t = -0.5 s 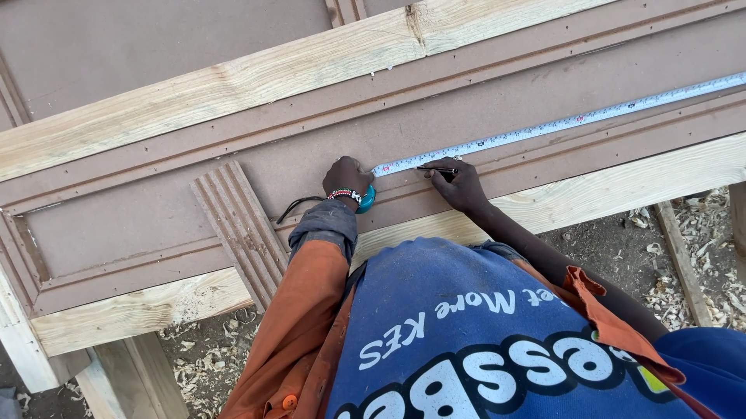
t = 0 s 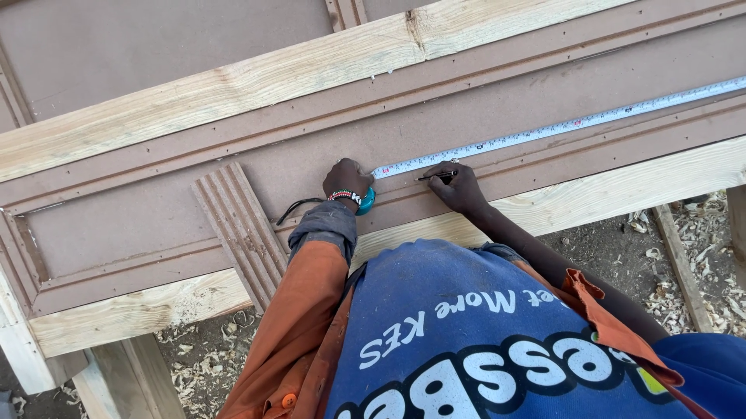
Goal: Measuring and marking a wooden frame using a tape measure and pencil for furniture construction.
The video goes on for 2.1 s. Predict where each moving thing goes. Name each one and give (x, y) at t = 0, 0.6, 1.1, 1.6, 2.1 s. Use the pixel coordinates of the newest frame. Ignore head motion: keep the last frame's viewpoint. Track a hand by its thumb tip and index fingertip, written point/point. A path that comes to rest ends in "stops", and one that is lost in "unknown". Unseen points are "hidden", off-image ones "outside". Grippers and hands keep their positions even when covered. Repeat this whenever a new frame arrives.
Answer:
teal tape measure: (366, 200) (366, 199) (366, 198) (364, 199) (259, 225)
dark pencil: (438, 176) (437, 173) (441, 174) (451, 175) (462, 180)
left hand: (369, 175)/(363, 181) (369, 175)/(363, 184) (369, 177)/(364, 185) (377, 178)/(373, 184) (238, 199)/(247, 212)
right hand: (430, 175)/(424, 174) (428, 173)/(420, 171) (432, 176)/(426, 174) (448, 177)/(442, 173) (461, 183)/(455, 180)

